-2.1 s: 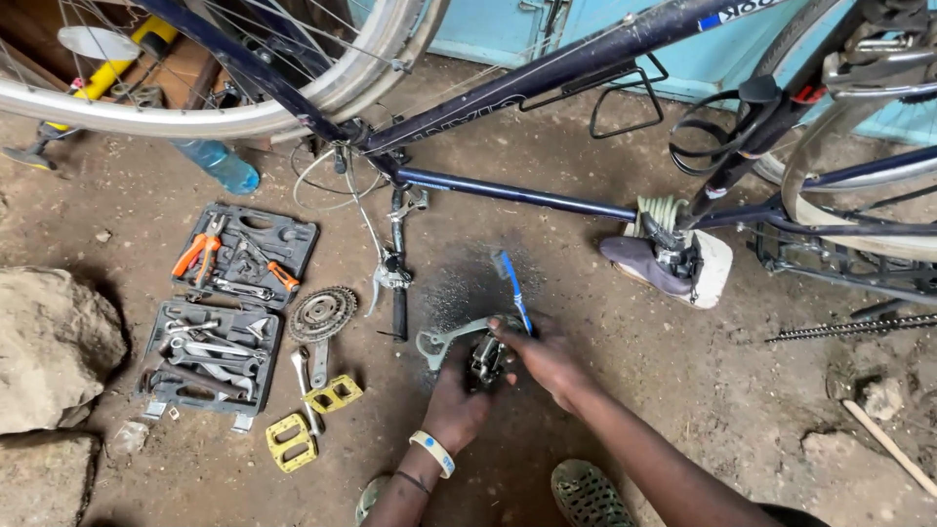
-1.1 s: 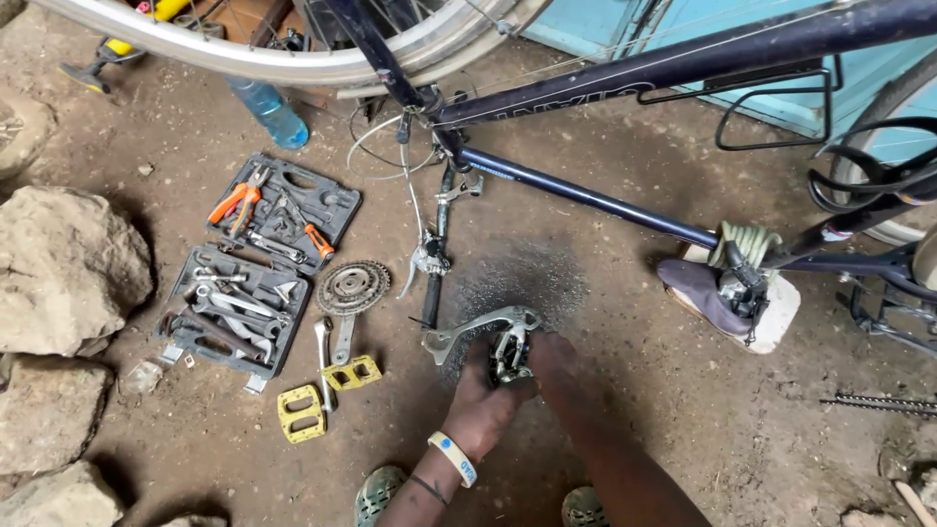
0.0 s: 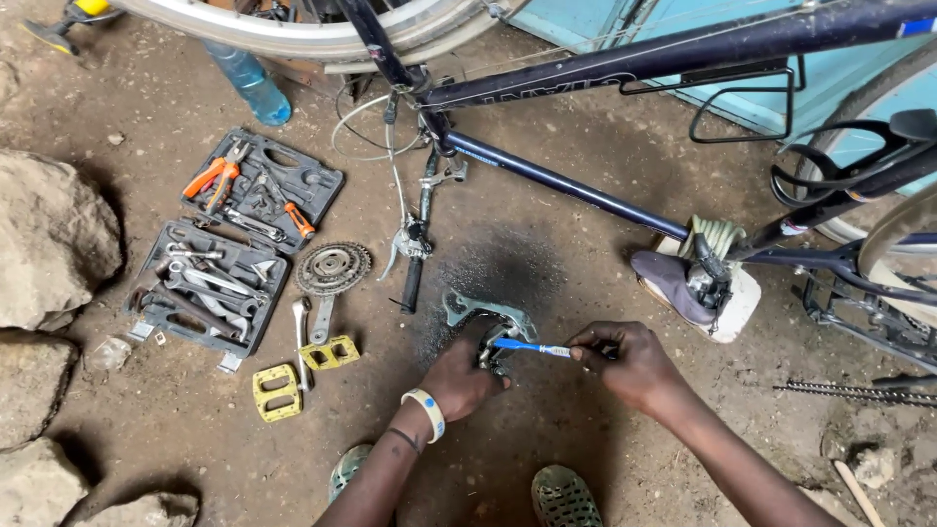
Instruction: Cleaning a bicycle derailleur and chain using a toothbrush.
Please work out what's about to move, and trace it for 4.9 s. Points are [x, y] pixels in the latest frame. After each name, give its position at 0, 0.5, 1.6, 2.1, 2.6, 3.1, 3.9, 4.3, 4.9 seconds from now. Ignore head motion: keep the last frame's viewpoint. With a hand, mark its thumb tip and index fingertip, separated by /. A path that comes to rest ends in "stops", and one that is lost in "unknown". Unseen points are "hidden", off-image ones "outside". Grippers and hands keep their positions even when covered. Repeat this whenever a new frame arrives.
blue and white toothbrush: [542, 348] [546, 355] [565, 362] [585, 320] [538, 328] [490, 323] hidden hidden hidden
silver bicycle derailleur: [495, 326] [496, 326] [519, 334] [520, 345] [517, 333] [492, 343] hidden hidden hidden
left hand: [507, 379]/[501, 324] [516, 387]/[511, 328] [519, 375]/[505, 308] [523, 396]/[524, 343] [475, 373]/[461, 325] [428, 343]/[412, 314] [429, 337]/[405, 305] [437, 337]/[411, 309] [453, 329]/[427, 303]
right hand: [576, 360]/[566, 358] [579, 364]/[574, 367] [588, 368]/[590, 371] [576, 378]/[583, 341] [539, 361]/[548, 365] [499, 341]/[511, 351] [520, 331]/[531, 312] [528, 337]/[541, 327] [532, 313]/[517, 316]

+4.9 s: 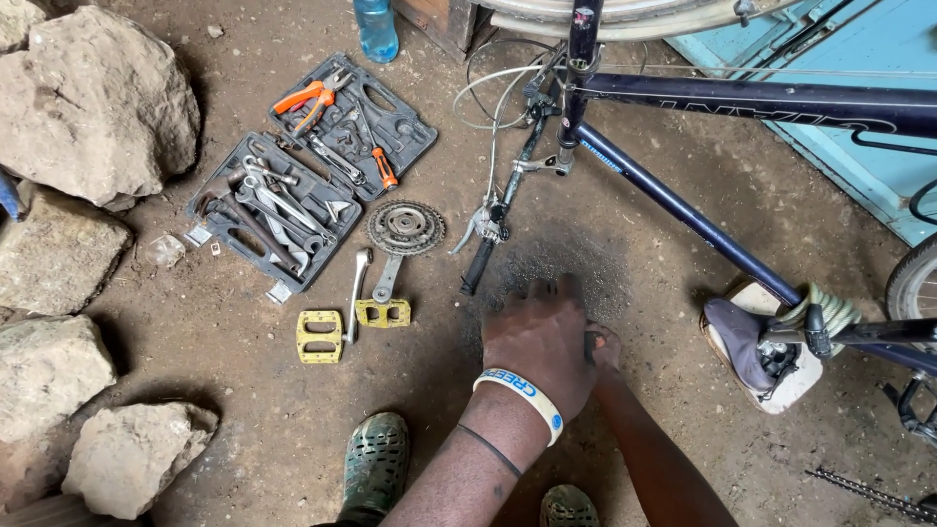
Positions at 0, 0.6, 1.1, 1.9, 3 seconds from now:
left hand: [598, 340]/[566, 302] [595, 334]/[569, 307] [605, 342]/[578, 301] [599, 351]/[572, 299] [544, 348]/[530, 323]
right hand: [592, 326]/[575, 324] [586, 324]/[584, 324] [587, 327]/[578, 327] [576, 335]/[571, 340] [686, 382]/[657, 391]

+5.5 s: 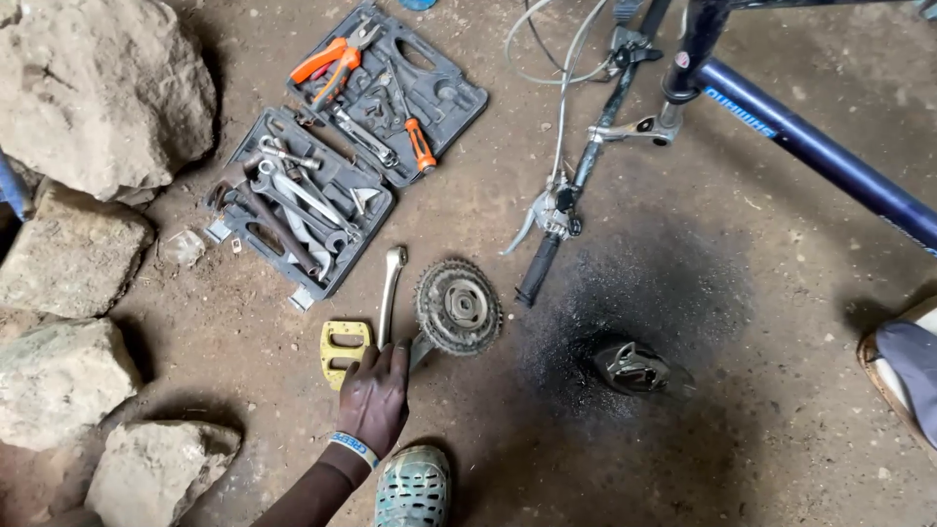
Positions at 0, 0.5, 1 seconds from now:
chainring crankset with yellow pedal: [448, 316] [449, 319] [465, 347]
left hand: [383, 385]/[402, 340] [415, 379]/[401, 335] [423, 393]/[415, 366]

